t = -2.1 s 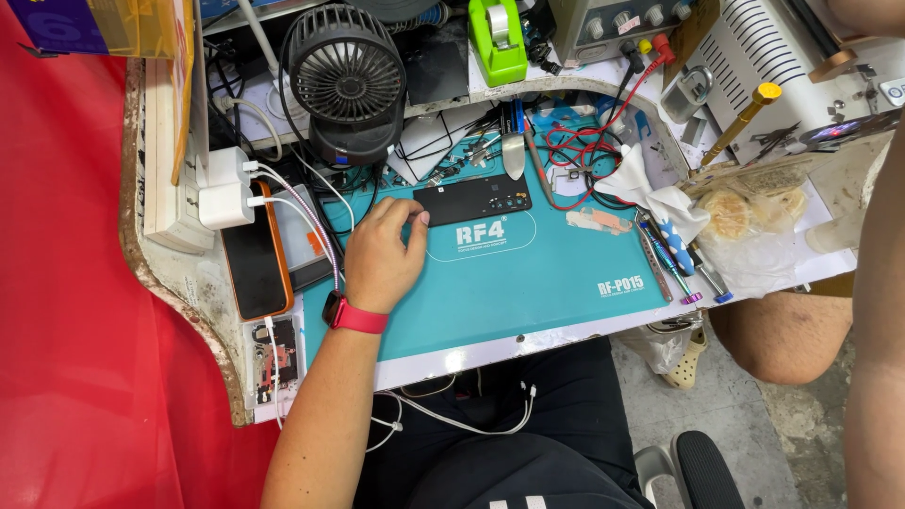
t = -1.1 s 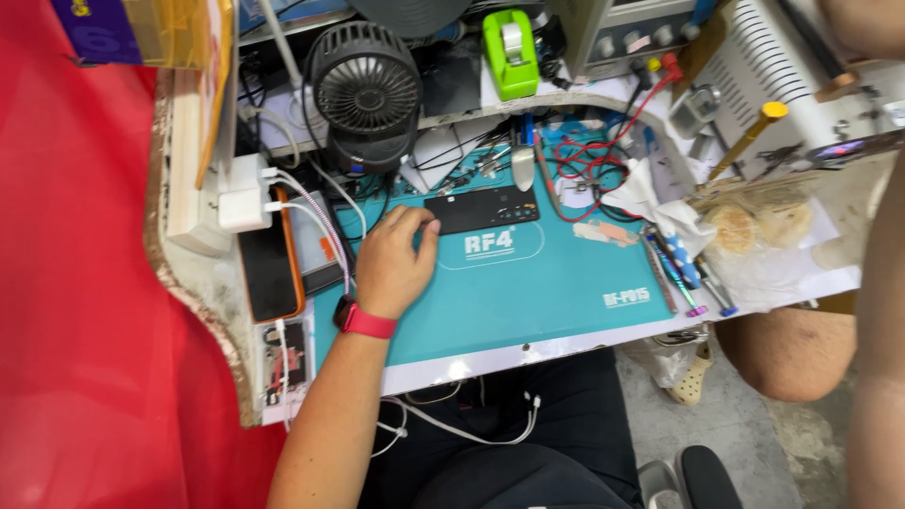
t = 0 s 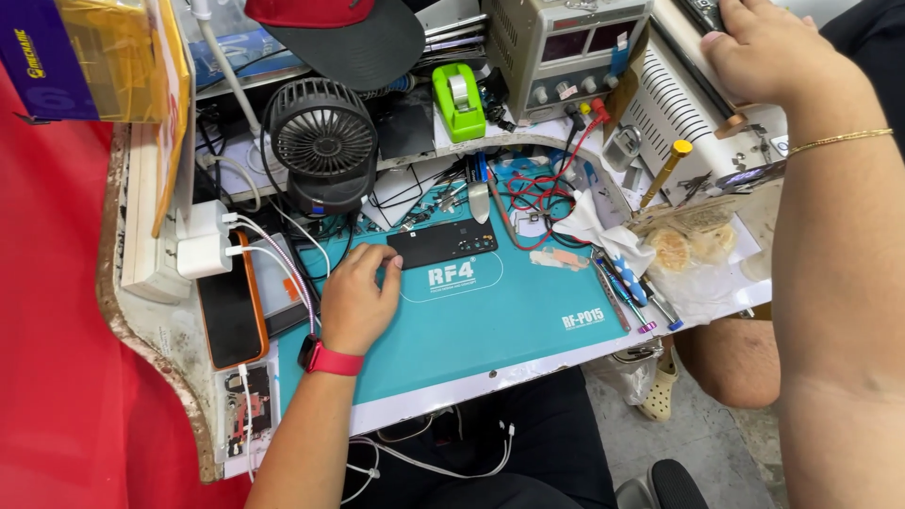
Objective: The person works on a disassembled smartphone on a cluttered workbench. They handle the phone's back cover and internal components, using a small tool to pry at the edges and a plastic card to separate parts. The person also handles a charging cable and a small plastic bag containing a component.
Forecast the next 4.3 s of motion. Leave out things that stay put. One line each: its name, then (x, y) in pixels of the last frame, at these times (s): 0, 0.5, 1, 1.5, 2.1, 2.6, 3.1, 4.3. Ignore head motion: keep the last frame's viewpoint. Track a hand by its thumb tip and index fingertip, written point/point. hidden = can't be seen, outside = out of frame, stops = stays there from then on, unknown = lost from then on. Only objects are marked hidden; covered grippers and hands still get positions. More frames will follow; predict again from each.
black smartphone: (704, 14) (705, 15) (705, 15) hidden hidden hidden (711, 16) (697, 92)
left hand: (394, 262)/(395, 262) (393, 261)/(394, 261) (394, 262)/(393, 261) (392, 260)/(393, 259) (393, 262)/(393, 260) (391, 262)/(392, 261) (392, 262)/(392, 261) (428, 268)/(425, 251)
right hand: (710, 32)/outside (709, 32)/outside (710, 32)/(719, 2) (712, 32)/(709, 29) (711, 34)/(708, 16) (711, 32)/(715, 24) (711, 30)/(728, 4) (723, 112)/(688, 100)

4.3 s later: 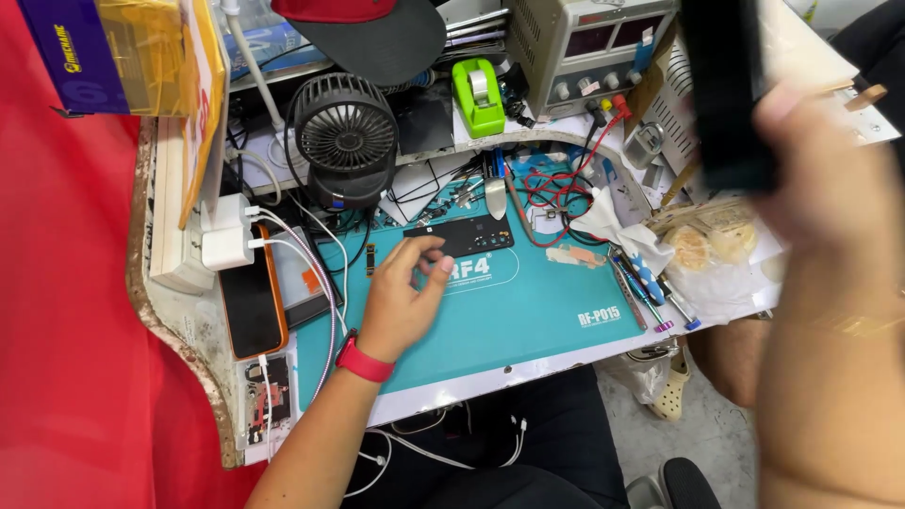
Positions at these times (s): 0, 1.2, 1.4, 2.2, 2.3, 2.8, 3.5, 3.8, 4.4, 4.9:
black smartphone: (728, 88) (456, 301) (447, 309) (453, 324) (453, 325) (452, 326) (453, 322) (439, 307) (435, 299) (431, 293)
clear squeeze bottle with needle tip: hidden (807, 257) (818, 261) (573, 296) (569, 292) (565, 291) (570, 285) (802, 250) (774, 264) (774, 264)
left hand: (448, 263)/(445, 246) (498, 329)/(465, 268) (494, 336)/(469, 274) (490, 357)/(489, 299) (490, 358)/(489, 298) (491, 357)/(489, 300) (491, 354)/(487, 295) (480, 325)/(467, 271) (473, 313)/(457, 260) (467, 306)/(450, 252)
right hand: (755, 108)/(718, 96) (781, 239)/(840, 239) (786, 249)/(809, 246) (577, 302)/(554, 281) (573, 298)/(550, 280) (566, 293)/(546, 278) (578, 287)/(558, 268) (764, 250)/(803, 237) (643, 262)/(650, 249) (488, 205)/(503, 181)

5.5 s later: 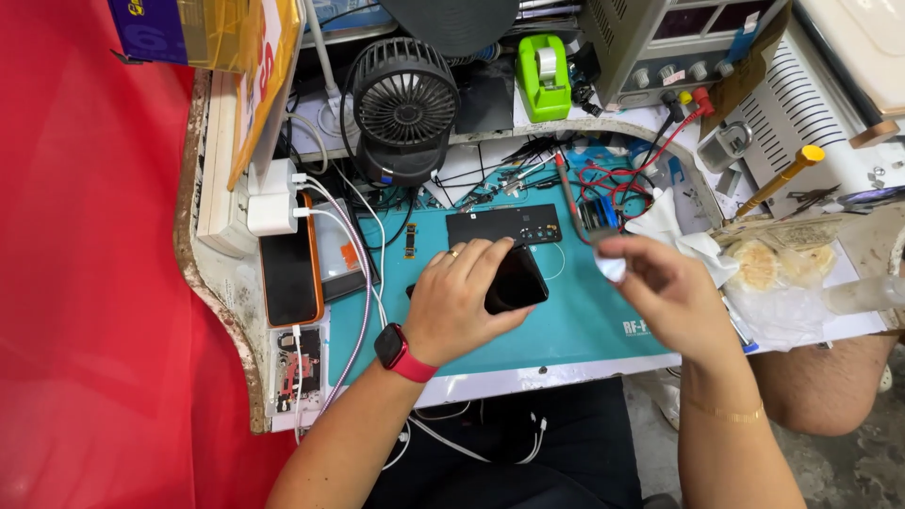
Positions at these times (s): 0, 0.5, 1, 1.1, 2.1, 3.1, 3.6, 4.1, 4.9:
black smartphone: (486, 284) (485, 300) (486, 299) (487, 299) (486, 303) (516, 277) (502, 271) stops
flat metal pry tool: (609, 262) (571, 310) (568, 314) (568, 314) (564, 321) hidden hidden hidden hidden
left hand: (523, 304)/(512, 243) (531, 317)/(531, 259) (524, 317)/(537, 258) (524, 318)/(537, 258) (526, 317)/(535, 264) (552, 294)/(506, 251) (540, 273)/(492, 255) (536, 271)/(508, 262) (533, 264)/(515, 263)
right hand: (619, 276)/(601, 252) (571, 325)/(564, 302) (565, 313)/(563, 321) (565, 313)/(563, 321) (570, 319)/(563, 330) (572, 284)/(596, 291) (555, 252)/(581, 266) (556, 254)/(566, 260) (541, 247)/(567, 254)

